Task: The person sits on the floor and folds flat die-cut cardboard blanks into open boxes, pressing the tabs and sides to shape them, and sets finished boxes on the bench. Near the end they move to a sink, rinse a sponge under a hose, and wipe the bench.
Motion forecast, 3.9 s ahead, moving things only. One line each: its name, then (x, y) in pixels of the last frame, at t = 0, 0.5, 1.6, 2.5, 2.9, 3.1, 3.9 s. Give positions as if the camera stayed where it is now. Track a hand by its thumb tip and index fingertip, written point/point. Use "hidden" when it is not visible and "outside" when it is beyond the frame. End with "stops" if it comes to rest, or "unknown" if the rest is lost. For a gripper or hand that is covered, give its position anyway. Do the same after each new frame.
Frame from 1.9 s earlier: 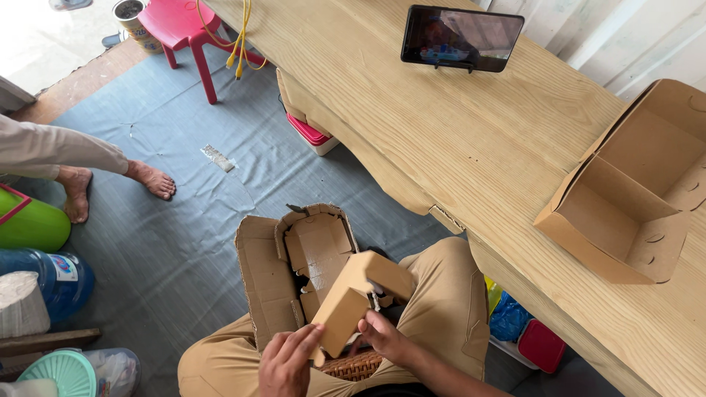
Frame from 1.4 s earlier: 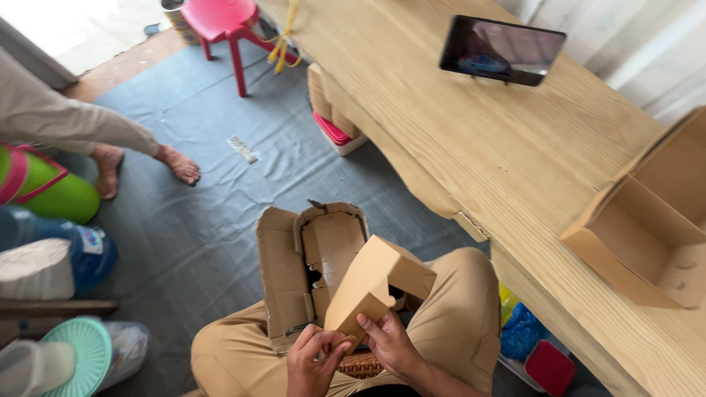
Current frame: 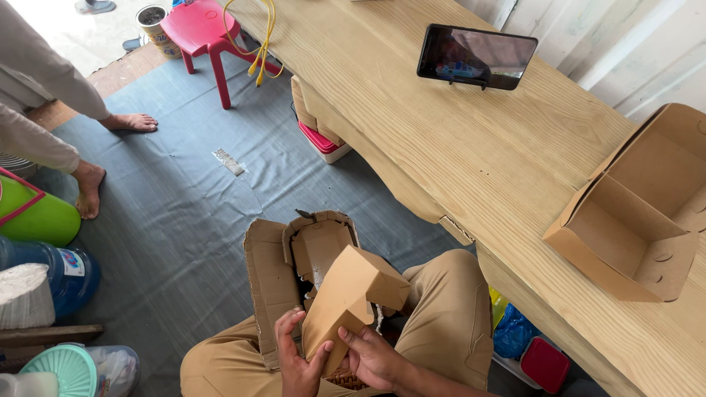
small brown cardboard food box: (351, 300) (349, 302) (361, 350) (353, 335) (356, 333) (356, 339) (353, 345)
left hand: (331, 342)/(301, 314) (324, 348)/(314, 312) (345, 390)/(348, 370) (338, 378)/(335, 368) (344, 377)/(341, 363) (344, 390)/(343, 374) (352, 385)/(343, 370)
right hand: (345, 329)/(328, 322) (348, 328)/(330, 320) (360, 380)/(346, 372) (353, 353)/(346, 350) (355, 352)/(344, 346) (352, 363)/(341, 363) (354, 365)/(346, 369)

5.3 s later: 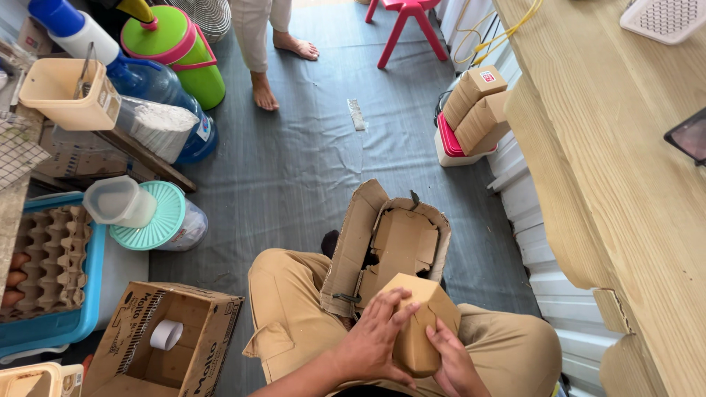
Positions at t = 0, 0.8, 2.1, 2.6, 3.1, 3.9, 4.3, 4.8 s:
small brown cardboard food box: (421, 320) (426, 304) (394, 265) (392, 277) stops
pinkish-grey cloth: hidden hidden (351, 13) (532, 196) (540, 332) (406, 329) (421, 339) (440, 311)
left hand: (415, 372)/(411, 299) (401, 315)/(389, 261) (379, 275)/(357, 254) (348, 262)/(364, 260) (349, 269)/(360, 268) (395, 318)/(402, 306) (427, 329)/(433, 314) (424, 310)/(430, 286)
right hand: (430, 328)/(416, 311) (414, 280)/(423, 277) outside (539, 201)/(506, 189) (546, 349)/(512, 323) (412, 367)/(430, 340) (429, 332)/(421, 327) (459, 285)/(455, 288)

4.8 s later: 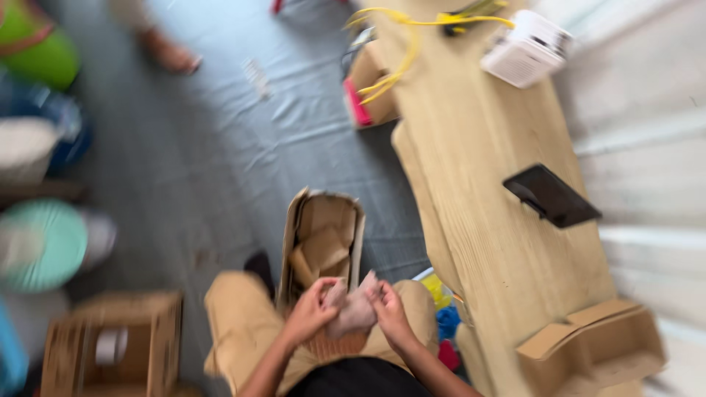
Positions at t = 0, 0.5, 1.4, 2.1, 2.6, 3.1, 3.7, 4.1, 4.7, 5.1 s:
pinkish-grey cloth: (352, 308) (387, 353) outside outside outside outside outside outside outside outside
left hand: (339, 310)/(343, 287) (361, 351)/(347, 341) outside outside outside outside outside outside outside outside
right hand: (366, 283)/(363, 285) (399, 319)/(396, 314) outside outside outside outside outside outside outside outside

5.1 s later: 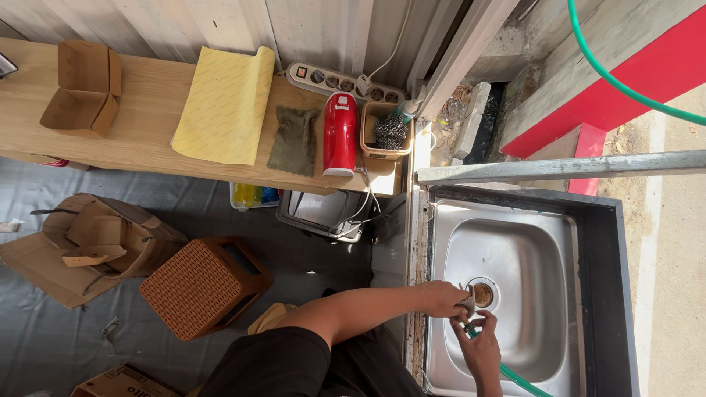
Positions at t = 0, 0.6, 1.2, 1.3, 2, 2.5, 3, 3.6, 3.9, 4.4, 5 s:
pinkish-grey cloth: (466, 303) (454, 316) (460, 321) (462, 321) (482, 329) (472, 332) (493, 308) (489, 304) (489, 310) (470, 298) (471, 309)
dark olive cloth: (295, 140) (293, 133) (295, 138) (293, 137) (424, 216) (481, 314) (500, 293) (493, 310) hidden hidden hidden
green hose with brass nozzle: (516, 378) (471, 342) (474, 345) (476, 343) outside outside outside outside outside outside outside
left hand: (474, 319)/(475, 300) (318, 137)/(300, 109) (308, 140)/(304, 117) (302, 135)/(303, 119) (415, 228)/(422, 211) (508, 324)/(508, 318) (511, 291)/(514, 290) (508, 310)/(498, 300) (508, 321)/(501, 306) (485, 303)/(482, 289) (492, 304)/(469, 304)
right hand: (455, 320)/(475, 315) (451, 325)/(463, 329) (453, 328)/(467, 336) (455, 327)/(467, 333) (486, 327)/(487, 340) (471, 333)/(487, 326) (479, 337)/(481, 339) (463, 333)/(459, 338) (462, 331)/(462, 331) (460, 327)/(458, 332) (452, 326)/(448, 329)

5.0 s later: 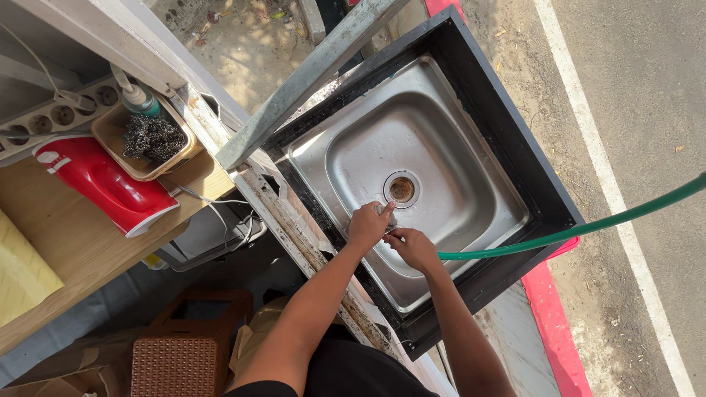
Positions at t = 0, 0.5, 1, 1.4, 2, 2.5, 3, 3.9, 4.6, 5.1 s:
pinkish-grey cloth: (386, 215) (389, 206) (393, 205) (397, 199) (428, 254) hidden hidden (400, 241) (290, 253) (317, 260)
dark olive cloth: hidden (400, 226) (403, 207) (406, 190) (435, 258) hidden hidden (418, 230) (211, 275) (60, 218)
green hose with brass nozzle: (552, 239) (550, 232) (537, 210) (514, 199) stops
left hand: (398, 199)/(384, 209) (401, 208)/(390, 200) (395, 223)/(395, 181) (413, 208)/(406, 175) (424, 242)/(428, 233) (396, 232)/(393, 233) (435, 239)/(420, 246) (385, 222)/(387, 219) (174, 289)/(196, 267) outside/(3, 224)
right hand: (385, 236)/(386, 239) (397, 225)/(403, 222) (399, 192)/(406, 168) (417, 204)/(391, 189) (442, 221)/(390, 224) (395, 224)/(395, 221) (398, 222)/(415, 226) (414, 248)/(399, 221) (295, 233)/(286, 234) (334, 270)/(317, 246)

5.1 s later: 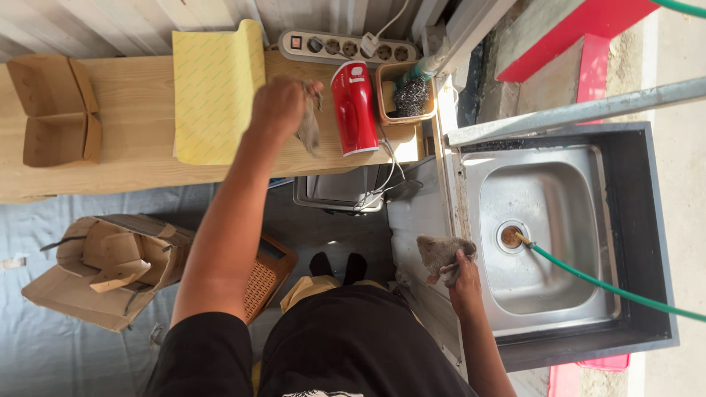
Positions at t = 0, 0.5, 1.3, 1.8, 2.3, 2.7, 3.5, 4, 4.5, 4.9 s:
pinkish-grey cloth: (443, 255) (445, 271) (200, 365) outside outside outside outside outside outside outside
left hand: (325, 81)/(294, 103) (331, 177)/(324, 148) (183, 393)/(184, 372) outside outside outside outside outside outside outside
right hand: (450, 271)/(456, 243) (444, 274)/(446, 267) (216, 326)/(201, 331) outside outside outside outside outside outside outside

